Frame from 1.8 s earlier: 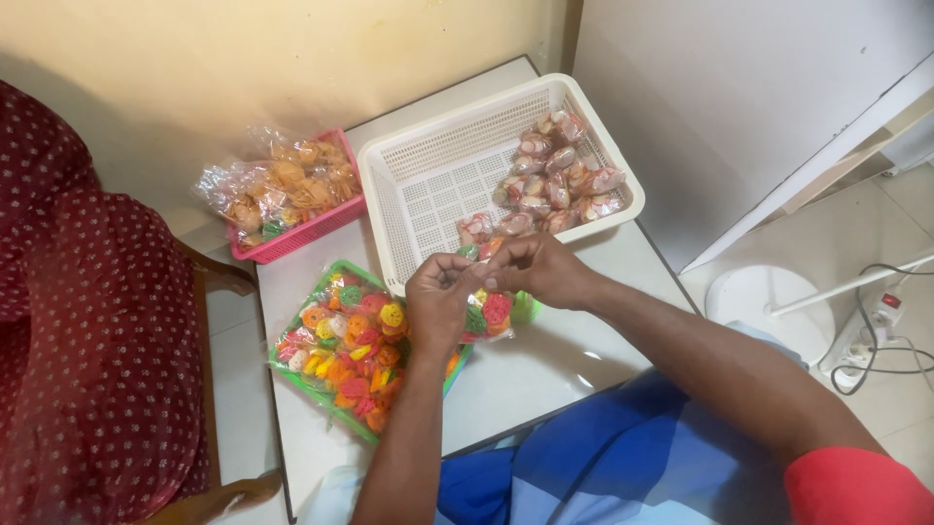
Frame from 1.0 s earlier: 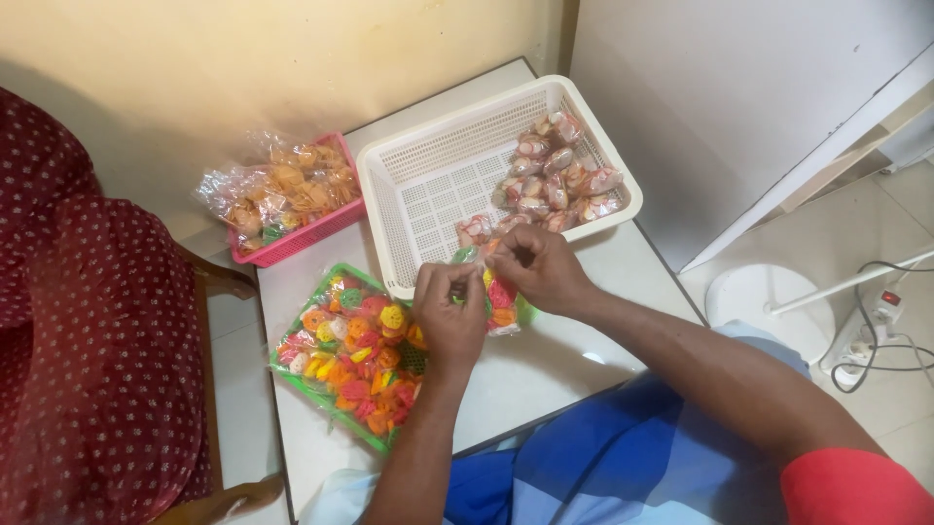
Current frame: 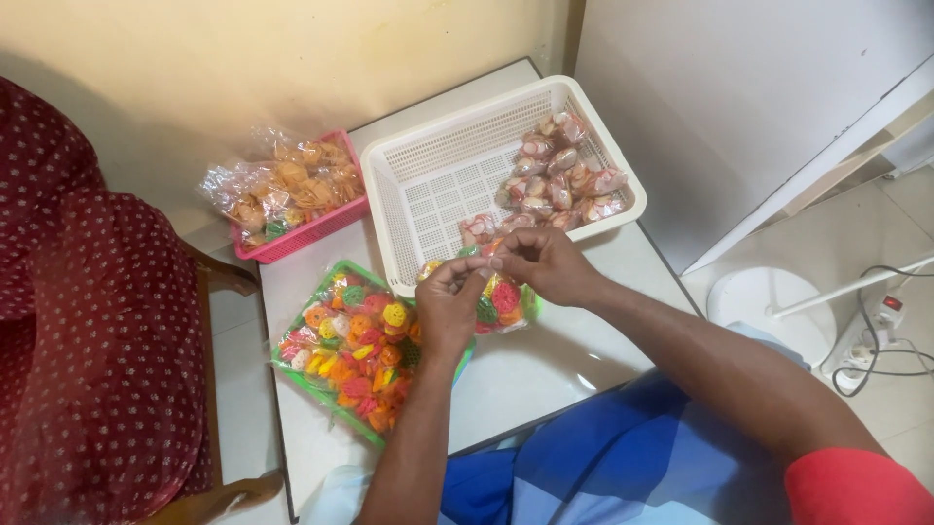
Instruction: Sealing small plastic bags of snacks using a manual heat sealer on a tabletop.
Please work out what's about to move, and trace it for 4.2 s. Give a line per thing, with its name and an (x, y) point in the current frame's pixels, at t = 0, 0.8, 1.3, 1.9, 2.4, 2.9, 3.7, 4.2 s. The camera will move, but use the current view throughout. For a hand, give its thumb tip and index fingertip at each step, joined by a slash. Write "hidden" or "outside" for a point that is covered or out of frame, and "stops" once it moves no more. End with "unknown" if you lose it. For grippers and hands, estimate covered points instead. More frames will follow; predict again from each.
small clear bag of colorful snacks: (496, 298) (499, 303) (496, 302) (491, 291) (490, 288) (488, 286) (490, 283) (487, 276)
left hand: (490, 269)/(488, 256) (488, 273)/(486, 261) (492, 283)/(487, 271) (521, 311)/(497, 255) (507, 276)/(495, 248) (499, 280)/(490, 267) (503, 279)/(490, 266) (494, 280)/(484, 267)
right hand: (490, 264)/(491, 263) (499, 267)/(491, 269) (497, 284)/(487, 279) (502, 271)/(499, 266) (505, 263)/(507, 265) (501, 280)/(503, 275) (496, 260)/(496, 248) (506, 233)/(500, 236)

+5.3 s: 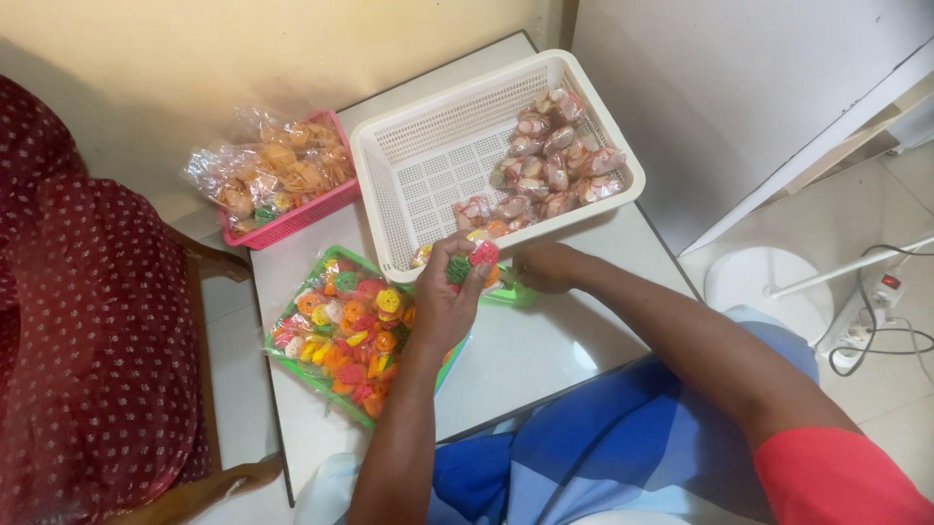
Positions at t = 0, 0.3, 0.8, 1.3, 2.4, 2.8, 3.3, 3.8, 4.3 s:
right hand: (519, 282)/(519, 279) (521, 279)/(524, 281) (535, 271)/(542, 280) (537, 275)/(544, 283) (536, 281)/(544, 291) (534, 276)/(540, 286) (546, 286)/(550, 294) (506, 244)/(506, 252) (493, 246)/(491, 253)

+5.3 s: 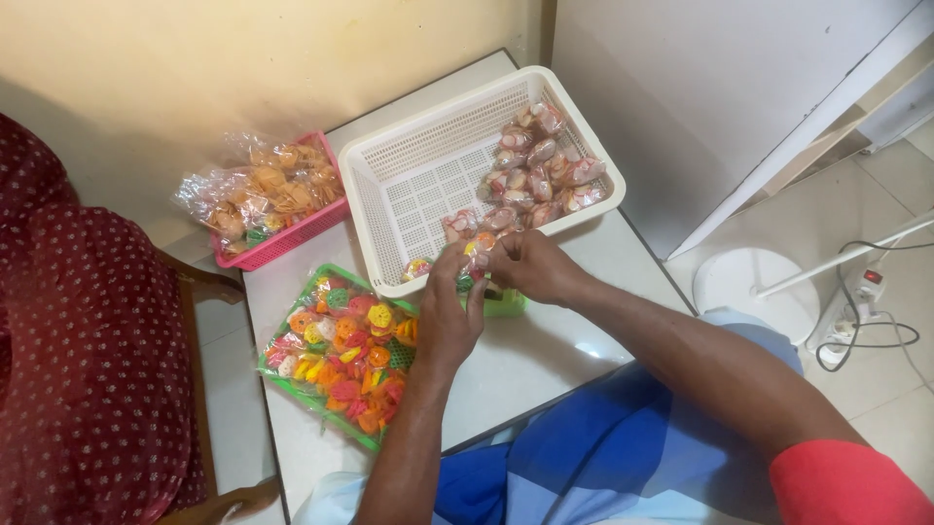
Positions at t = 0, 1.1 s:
left hand: (486, 280)/(467, 257) (480, 271)/(450, 233)
right hand: (480, 261)/(488, 274) (478, 244)/(476, 237)

